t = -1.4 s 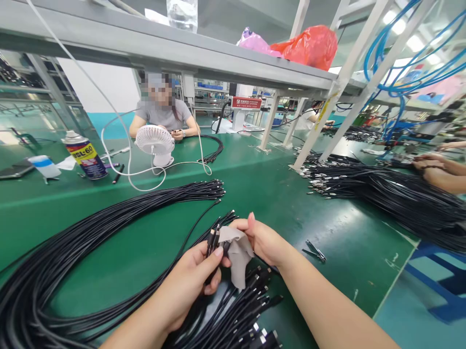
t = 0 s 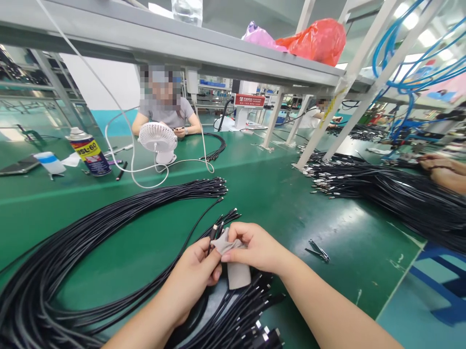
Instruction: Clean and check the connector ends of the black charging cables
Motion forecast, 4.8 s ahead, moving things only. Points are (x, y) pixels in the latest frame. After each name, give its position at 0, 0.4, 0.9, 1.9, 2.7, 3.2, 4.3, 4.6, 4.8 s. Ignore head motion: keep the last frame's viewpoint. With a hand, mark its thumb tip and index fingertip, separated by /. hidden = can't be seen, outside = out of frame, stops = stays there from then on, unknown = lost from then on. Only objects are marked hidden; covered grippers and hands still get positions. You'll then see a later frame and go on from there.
grey wiping cloth: (233, 258) (232, 257) (239, 255) (230, 254) (234, 230) (240, 263) (233, 251) (236, 252) (236, 258)
left hand: (231, 244)/(226, 253) (229, 240)/(226, 246) (230, 242)/(226, 252) (234, 248)/(224, 256) (234, 251)/(225, 264) (233, 248)/(236, 268) (234, 250)/(220, 260) stops
right hand: (222, 254)/(230, 249) (219, 255)/(220, 250) (225, 246)/(235, 241) (223, 240)/(231, 247) (233, 216)/(233, 223) (227, 233)/(227, 248) (227, 242)/(226, 247) (227, 245)/(232, 248) (227, 254)/(236, 249)

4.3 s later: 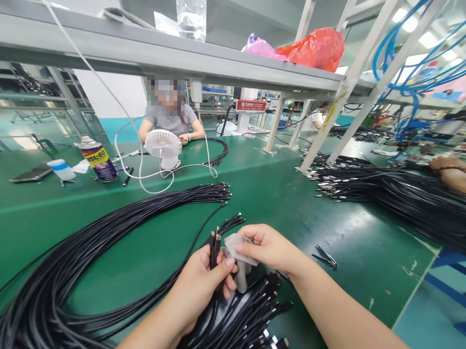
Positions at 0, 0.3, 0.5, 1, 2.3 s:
right hand: (233, 247)/(232, 251) (233, 250)/(238, 253) (233, 259)/(242, 253) (232, 256)/(236, 259) (234, 256)/(246, 248)

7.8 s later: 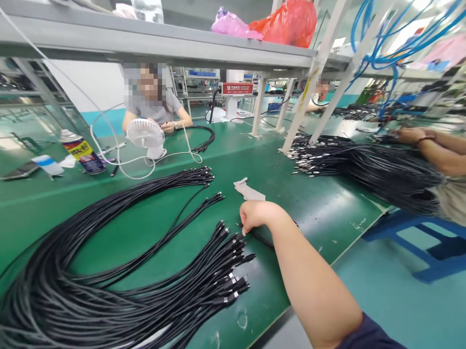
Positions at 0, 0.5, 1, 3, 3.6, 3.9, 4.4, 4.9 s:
small bunch of black cables: (204, 206) (199, 209) (200, 214) (206, 207) (211, 207) (212, 216) (214, 219) (215, 219)
thin black pick tool: (261, 238) (258, 230) (239, 217) (231, 218) (229, 209) (227, 211) (230, 212) (231, 208)
right hand: (246, 234)/(247, 229) (246, 228)/(246, 224) (242, 222)/(244, 220) (215, 182)/(209, 190) (211, 188)/(209, 199) (207, 193)/(205, 204) (210, 195)/(215, 206) (201, 207)/(204, 211)

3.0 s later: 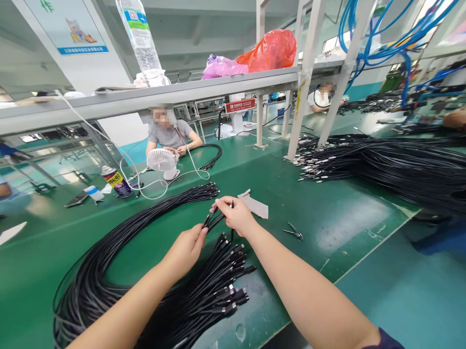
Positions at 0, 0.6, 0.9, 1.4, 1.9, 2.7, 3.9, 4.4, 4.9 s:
small bunch of black cables: (212, 221) (216, 220) (216, 228) (216, 230) (212, 231) (221, 232) (213, 222) (200, 221) (204, 223)
thin black pick tool: (232, 231) (229, 222) (226, 223) (227, 224) (222, 221) (231, 217) (232, 216) (212, 213) (220, 213)
left hand: (207, 229)/(205, 243) (218, 221)/(214, 234) (225, 233)/(217, 241) (211, 240)/(218, 246) (208, 230)/(207, 249) (151, 296)/(159, 290) (223, 222)/(219, 236) (206, 216)/(214, 234) (209, 219)/(217, 224)
right hand: (213, 198)/(211, 205) (210, 204)/(210, 214) (206, 208)/(206, 218) (208, 210)/(214, 220) (196, 222)/(202, 225) (209, 215)/(217, 221) (214, 204)/(212, 205) (193, 205)/(188, 207) (204, 208)/(202, 204)

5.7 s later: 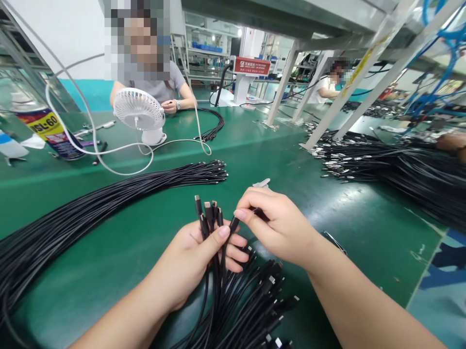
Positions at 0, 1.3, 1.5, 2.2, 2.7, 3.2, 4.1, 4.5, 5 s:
small bunch of black cables: (213, 223) (207, 220) (208, 221) (203, 217) (208, 222) (201, 217) (206, 221) (210, 222) (213, 224)
thin black pick tool: (260, 214) (255, 207) (249, 207) (234, 211) (232, 218) (263, 216) (271, 241) (264, 218) (258, 227)
left hand: (237, 226)/(240, 232) (237, 229)/(229, 224) (237, 230)/(228, 227) (233, 223)/(225, 221) (234, 224)/(235, 237) (227, 215)/(227, 215) (233, 225)/(239, 231) (235, 227)/(236, 241) (241, 229)/(239, 245)
right hand: (240, 211)/(243, 226) (245, 207)/(242, 205) (249, 209)/(243, 218) (242, 213)/(229, 215) (242, 218)/(230, 220) (237, 210)/(244, 163) (238, 237)/(214, 204) (228, 222)/(225, 224) (225, 226)/(218, 215)

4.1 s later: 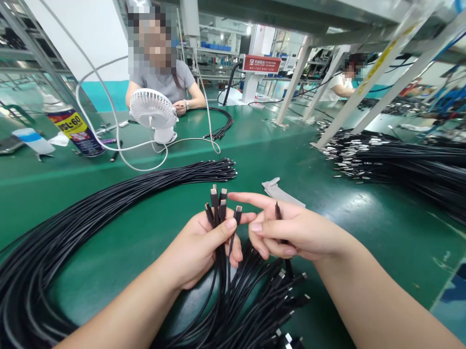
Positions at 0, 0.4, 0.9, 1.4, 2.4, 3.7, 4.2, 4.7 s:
thin black pick tool: (282, 238) (277, 214) (271, 222) (275, 212) (260, 208) hidden hidden hidden
left hand: (246, 219)/(250, 226) (248, 221)/(248, 235) (254, 224)/(251, 240) (244, 217)/(247, 222) (241, 217)/(245, 225) (242, 216)/(239, 226) (241, 216)/(242, 224) (240, 215)/(243, 221)
right hand: (250, 232)/(225, 200) (240, 216)/(237, 219) (237, 220)/(231, 210) (240, 212)/(238, 209) (251, 210)/(245, 199) (255, 214)/(242, 212) (260, 215)/(242, 210) (261, 213)/(240, 207)

